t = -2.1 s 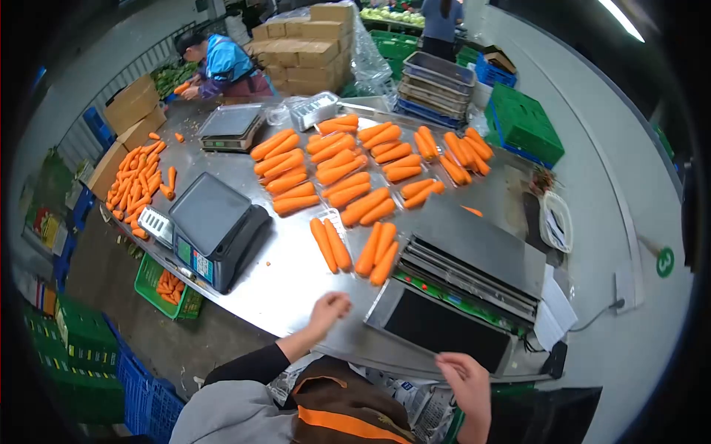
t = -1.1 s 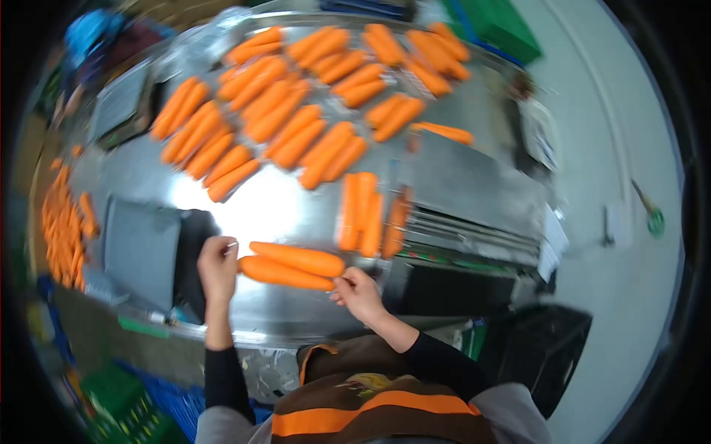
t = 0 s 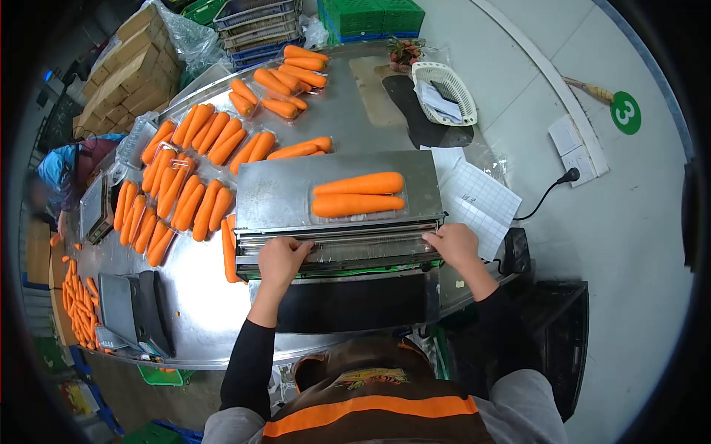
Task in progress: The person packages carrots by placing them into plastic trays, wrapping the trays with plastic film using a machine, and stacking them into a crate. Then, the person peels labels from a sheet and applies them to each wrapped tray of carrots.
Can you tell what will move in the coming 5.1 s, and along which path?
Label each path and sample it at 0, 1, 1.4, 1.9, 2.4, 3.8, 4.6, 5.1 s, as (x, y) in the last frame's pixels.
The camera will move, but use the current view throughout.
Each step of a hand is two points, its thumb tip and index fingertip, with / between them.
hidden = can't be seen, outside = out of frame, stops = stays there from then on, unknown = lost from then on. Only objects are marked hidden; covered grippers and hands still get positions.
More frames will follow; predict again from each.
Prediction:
clear tray of two carrots: (358, 194) (358, 194) (358, 194) (358, 194) (353, 196) (353, 321) (397, 414) (523, 333)
clear plastic wrapping film: (367, 241) (368, 184) (354, 234) (364, 170) (356, 211) (331, 254) stops
left hand: (307, 244)/(295, 251) (270, 177)/(271, 189) (253, 215)/(256, 236) (318, 157)/(324, 155) (315, 188)/(311, 186) (309, 289)/(300, 293) (397, 381)/(408, 389) (467, 320)/(466, 323)
right hand: (424, 238)/(442, 245) (457, 155)/(451, 158) (419, 227)/(424, 227) (428, 149)/(425, 153) (400, 179)/(405, 192) (408, 327)/(402, 326) outside/(439, 411) (527, 337)/(520, 339)

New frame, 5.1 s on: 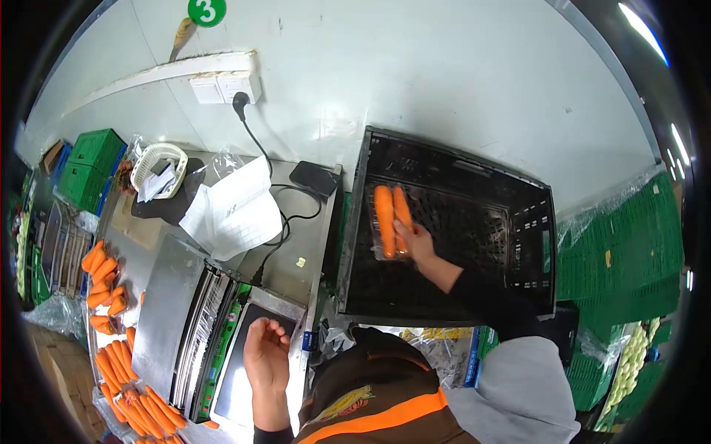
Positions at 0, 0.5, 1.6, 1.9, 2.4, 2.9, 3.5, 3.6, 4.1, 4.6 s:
clear tray of two carrots: (142, 415) (142, 415) (145, 414) (123, 396) (164, 326) (165, 323) (165, 323) (165, 323) (168, 322) (207, 361)
clear plastic wrapping film: (176, 371) (176, 371) (176, 371) (176, 371) (176, 371) (188, 351) (136, 334) (142, 325) (170, 332) (189, 354)
left hand: (256, 323)/(264, 323) (203, 411)/(208, 408) (154, 432)/(157, 432) (132, 421)/(131, 418) (160, 357)/(158, 357) (184, 376)/(187, 387) (117, 357)/(120, 345) (131, 350)/(134, 342) (153, 359)/(166, 363) (176, 398)/(192, 400)
right hand: (396, 222)/(400, 226) (385, 176)/(393, 163) (136, 389)/(135, 388) (123, 369)/(120, 364) (186, 301)/(183, 290) (206, 303)/(218, 298) (129, 258)/(131, 267) (138, 266)/(144, 273) (167, 281)/(184, 281) (214, 319)/(228, 327)

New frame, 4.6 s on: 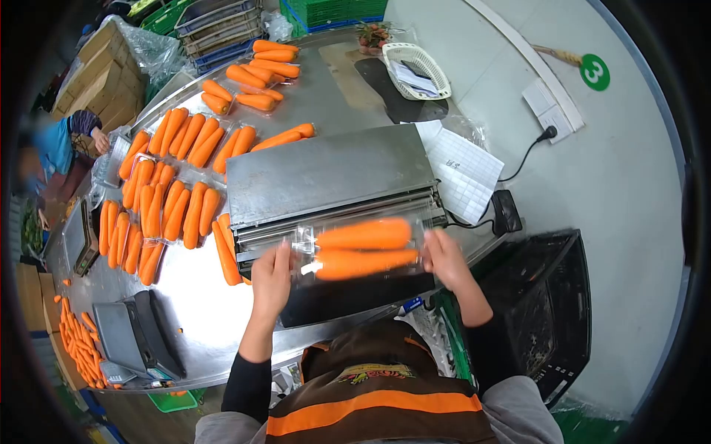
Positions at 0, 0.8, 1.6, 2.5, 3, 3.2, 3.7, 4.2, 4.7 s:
clear tray of two carrots: (364, 249) (379, 323) (546, 342) (534, 300) stops
clear tray of two carrots: (151, 210) (151, 210) (151, 210) (151, 210) (151, 210) (149, 211) (158, 194) (349, 178) (353, 174)
clear plastic wrapping film: (361, 228) (342, 228) stops
left hand: (282, 245)/(293, 261) (344, 284)/(353, 294) (536, 313)/(546, 329) (273, 289)/(280, 289) (153, 247)/(158, 248) (147, 236)/(155, 238) (143, 217)/(140, 218) (317, 174)/(290, 168) (328, 196)/(313, 168)
right hand: (427, 231)/(426, 247) (402, 341)/(383, 323) (557, 361)/(551, 349) (563, 279)/(569, 277) (173, 180)/(174, 177) (156, 178)/(155, 174) (182, 158)/(185, 154) (390, 167)/(394, 163) (398, 170)/(401, 167)

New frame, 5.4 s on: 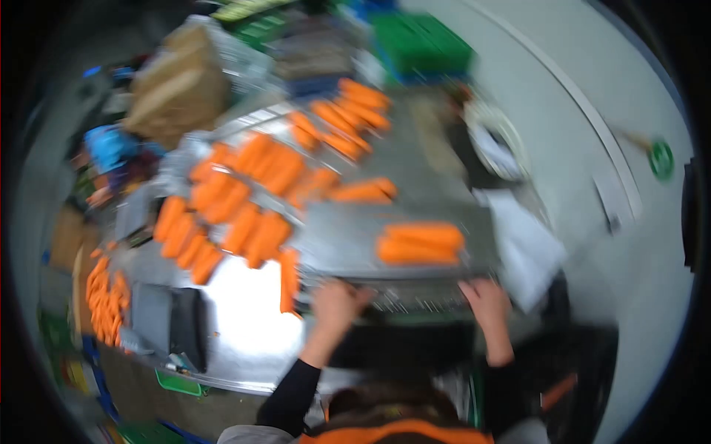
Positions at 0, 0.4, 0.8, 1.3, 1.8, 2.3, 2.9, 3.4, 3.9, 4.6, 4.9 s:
clear tray of two carrots: (420, 244) (420, 244) (420, 244) (421, 247) (424, 290) (406, 356) (355, 440) (508, 443) (549, 403) hidden hidden
clear plastic wrapping film: (413, 297) (419, 284) (411, 222) (419, 260) (417, 301) (403, 294) stops
left hand: (368, 293)/(351, 298) (356, 272)/(345, 285) (371, 207)/(374, 204) (378, 229)/(366, 238) (357, 272)/(360, 284) (352, 329)/(343, 335) (360, 384)/(370, 395) (527, 423)/(530, 440) (505, 387)/(505, 385) (234, 281)/(237, 280) (228, 255)/(233, 255)
right hand: (466, 285)/(475, 291) (490, 266)/(496, 280) (461, 200)/(451, 206) (464, 223)/(465, 243) (488, 276)/(478, 288) (470, 356)/(468, 369) (399, 436)/(395, 430) outside (553, 407)/(547, 412) (322, 233)/(326, 223) (262, 202)/(263, 200)

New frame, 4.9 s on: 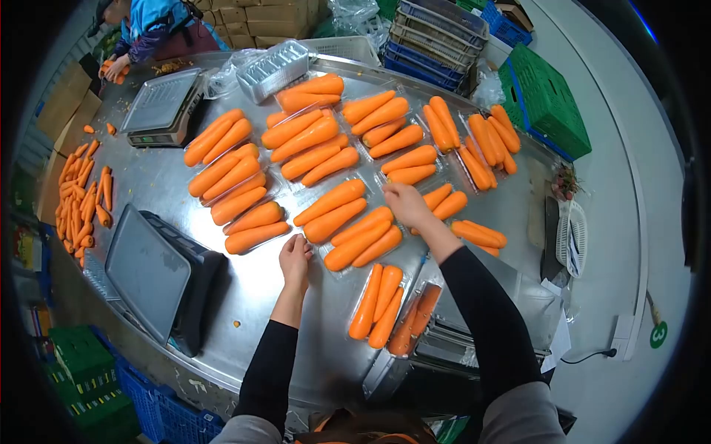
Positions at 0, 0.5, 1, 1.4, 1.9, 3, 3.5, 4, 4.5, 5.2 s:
clear tray of two carrots: (331, 211) (339, 209) (512, 311) (534, 331) (528, 330) (553, 338) (521, 330) (522, 344) (474, 397) outside
clear plastic wrapping film: (500, 363) (500, 363) (500, 363) (500, 363) (500, 363) (557, 316) (516, 339) (508, 353) (491, 367) (496, 356)
left hand: (299, 236)/(301, 235) (302, 238)/(300, 231) (481, 308)/(480, 297) (508, 325)/(521, 307) (519, 317)/(520, 308) (546, 287)/(549, 292) (518, 310)/(508, 313) (509, 324)/(497, 328) (463, 379)/(453, 382) outside/(445, 441)
right hand: (388, 196)/(385, 191) (388, 191)/(390, 190) (537, 322)/(539, 319) (548, 340)/(564, 327) (549, 327)/(551, 324) (599, 309)/(588, 305) (552, 319)/(544, 333) (560, 347)/(547, 352) (516, 400)/(507, 406) outside

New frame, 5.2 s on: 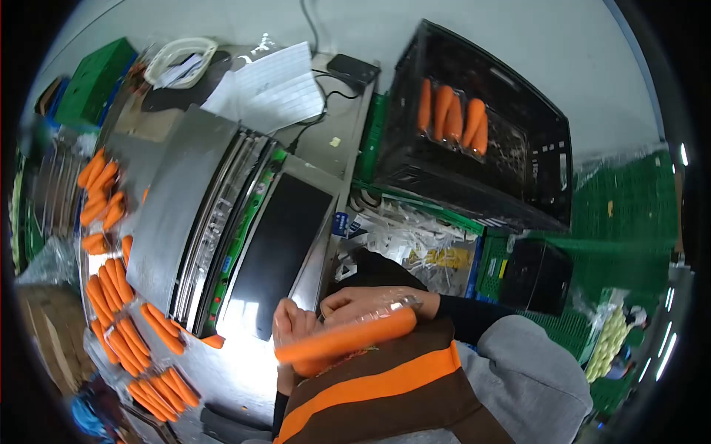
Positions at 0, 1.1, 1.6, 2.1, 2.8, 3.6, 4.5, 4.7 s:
clear tray of two carrots: (344, 339) (504, 143) (497, 135) stops
clear tray of three carrots: (163, 327) (163, 327) (163, 327) (163, 327) (179, 350) (171, 199) (163, 202) (163, 202)
clear plastic wrapping film: (217, 228) (217, 228) (217, 228) (217, 228) (217, 228) (217, 228) (138, 206) (166, 207)
left hand: (309, 310)/(309, 307) (441, 131)/(444, 130) (206, 291)/(205, 284) (189, 354)/(191, 353) (202, 374)/(197, 376) (165, 253)/(153, 246) (105, 289)/(112, 292) (124, 275)/(133, 274)
right hand: (329, 311)/(323, 314) (510, 149)/(510, 151) (468, 79)/(465, 76) (135, 307)/(136, 306) (162, 321)/(165, 318) (206, 151)/(210, 149) (154, 105)/(156, 118) (185, 112)/(188, 127)

